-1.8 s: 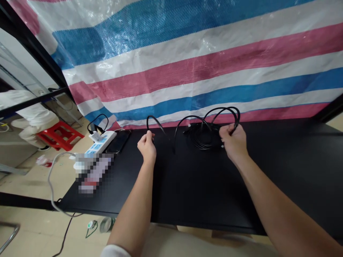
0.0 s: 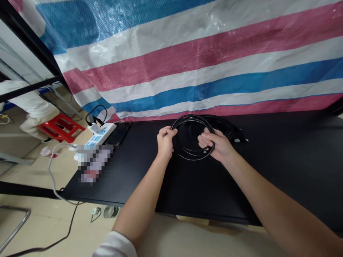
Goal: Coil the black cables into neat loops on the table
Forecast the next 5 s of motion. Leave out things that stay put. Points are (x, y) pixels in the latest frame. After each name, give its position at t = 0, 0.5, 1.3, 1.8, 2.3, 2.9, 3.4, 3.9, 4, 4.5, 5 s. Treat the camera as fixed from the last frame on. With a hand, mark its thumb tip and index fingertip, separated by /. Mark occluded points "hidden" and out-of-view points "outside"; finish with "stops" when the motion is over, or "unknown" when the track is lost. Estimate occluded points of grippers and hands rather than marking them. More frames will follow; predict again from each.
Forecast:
black cable: (192, 137) (187, 130) (165, 139) (157, 136) (155, 133) (169, 127) stops
black cable: hidden hidden hidden hidden hidden (210, 128) (218, 121) (218, 125) (216, 124) (191, 123) (190, 123)
left hand: (175, 129)/(170, 136) (173, 121)/(171, 130) (159, 131)/(161, 130) (155, 137)/(154, 129) (166, 144)/(173, 141) (172, 142)/(175, 140) (173, 141)/(175, 141) (193, 141)/(192, 135) (193, 137)/(192, 136) (148, 120)/(150, 131) (157, 121)/(159, 132)
right hand: (198, 133)/(211, 139) (194, 133)/(199, 134) (179, 138)/(182, 141) (176, 136)/(176, 133) (175, 128)/(174, 128) (223, 128)/(226, 125) (241, 114)/(241, 117) (239, 117)/(236, 116) (241, 114)/(233, 115) (232, 126)/(228, 125) (228, 126)/(228, 124)

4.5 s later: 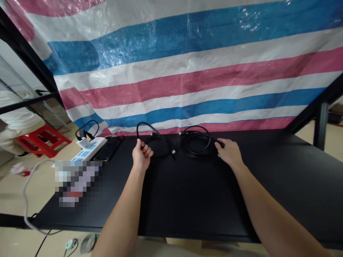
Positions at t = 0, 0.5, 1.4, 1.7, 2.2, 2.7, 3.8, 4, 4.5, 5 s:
black cable: (180, 139) (178, 139) (191, 135) (194, 133) (191, 131) (190, 133) (186, 149) (189, 149) (171, 141) (149, 146)
left hand: (140, 136)/(141, 147) (148, 137)/(149, 148) (138, 139)/(139, 142) (138, 141)/(139, 143) (137, 141)/(138, 143) (149, 138)/(149, 144) (161, 145)/(163, 149) (170, 148)/(172, 147) (156, 145)/(153, 136) (137, 150)/(137, 145)
right hand: (216, 142)/(213, 142) (213, 142)/(212, 140) (240, 128)/(240, 134) (211, 138)/(234, 134) (230, 124)/(230, 139) (196, 140)/(209, 142) (194, 143)/(201, 151) (203, 138)/(209, 149) (180, 144)/(180, 152) (158, 144)/(160, 145)

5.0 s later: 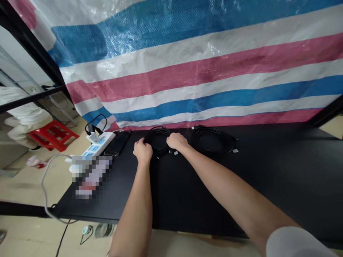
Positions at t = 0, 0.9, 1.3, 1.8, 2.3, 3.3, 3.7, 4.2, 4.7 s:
black cable: (160, 141) (172, 143) (170, 140) (173, 141) stops
black cable: (212, 141) (212, 141) (212, 141) (212, 141) (217, 139) (237, 141) (231, 142) (210, 137) (205, 135)
left hand: (147, 145)/(147, 140) (161, 143)/(156, 137) (178, 154)/(179, 151) (179, 152)/(179, 152) (177, 154)/(180, 155) (190, 147)/(191, 137) (193, 148)/(193, 142) (180, 144)/(182, 144) (169, 131)/(167, 137)
right hand: (168, 139)/(169, 139) (184, 137)/(181, 137) (181, 135)/(177, 136) (218, 134)/(213, 134) (224, 138)/(227, 138) (226, 133)/(228, 132) (228, 132)/(229, 132) (241, 132)/(238, 130) (227, 136)/(229, 140)

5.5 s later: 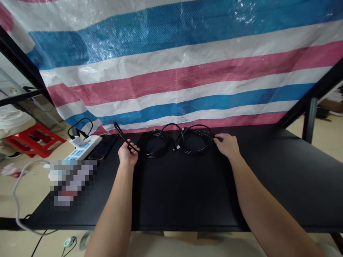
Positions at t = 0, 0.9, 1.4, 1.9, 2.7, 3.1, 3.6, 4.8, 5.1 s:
black cable: (171, 133) (178, 129) (171, 132) (182, 128) (188, 134) (189, 139) (173, 137) (150, 143) (151, 145)
left hand: (131, 141)/(127, 142) (125, 143)/(123, 142) (133, 137)/(132, 139) (141, 135)/(139, 139) (158, 137)/(157, 147) (159, 139)/(162, 148) (156, 138)/(152, 143) (161, 153)/(163, 150) (156, 155)/(160, 152)
right hand: (214, 138)/(213, 138) (230, 126)/(232, 129) unknown

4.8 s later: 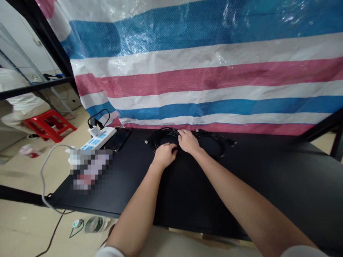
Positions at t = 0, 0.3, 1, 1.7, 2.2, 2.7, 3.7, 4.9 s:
black cable: (210, 144) (210, 144) (209, 144) (219, 141) (220, 147) (206, 149) (199, 134) (206, 133)
left hand: (176, 151)/(179, 148) (171, 152)/(175, 150) (178, 149)/(179, 147) (180, 143)/(179, 138) (197, 151)/(198, 141) (177, 134)/(172, 148) (134, 132)/(138, 141) (166, 132)/(167, 142)
right hand: (179, 136)/(176, 132) (195, 136)/(190, 135) (221, 146)/(225, 149) (236, 132)/(238, 134) (234, 148)/(225, 145) (238, 140)/(234, 138) (256, 136)/(261, 144) (217, 138)/(230, 140)

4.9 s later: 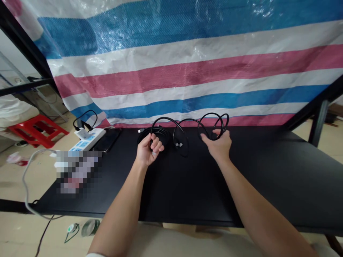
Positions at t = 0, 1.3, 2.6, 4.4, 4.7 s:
black cable: (190, 128) (184, 135) (172, 143) (203, 136) (202, 136)
left hand: (151, 131)/(151, 140) (168, 133)/(169, 142) (152, 140)/(156, 141) (186, 150)/(184, 141) (173, 143)/(174, 141)
right hand: (202, 133)/(214, 134) (194, 130)/(195, 138) (183, 137)/(177, 128) (215, 127)/(215, 128) (239, 119)/(227, 126)

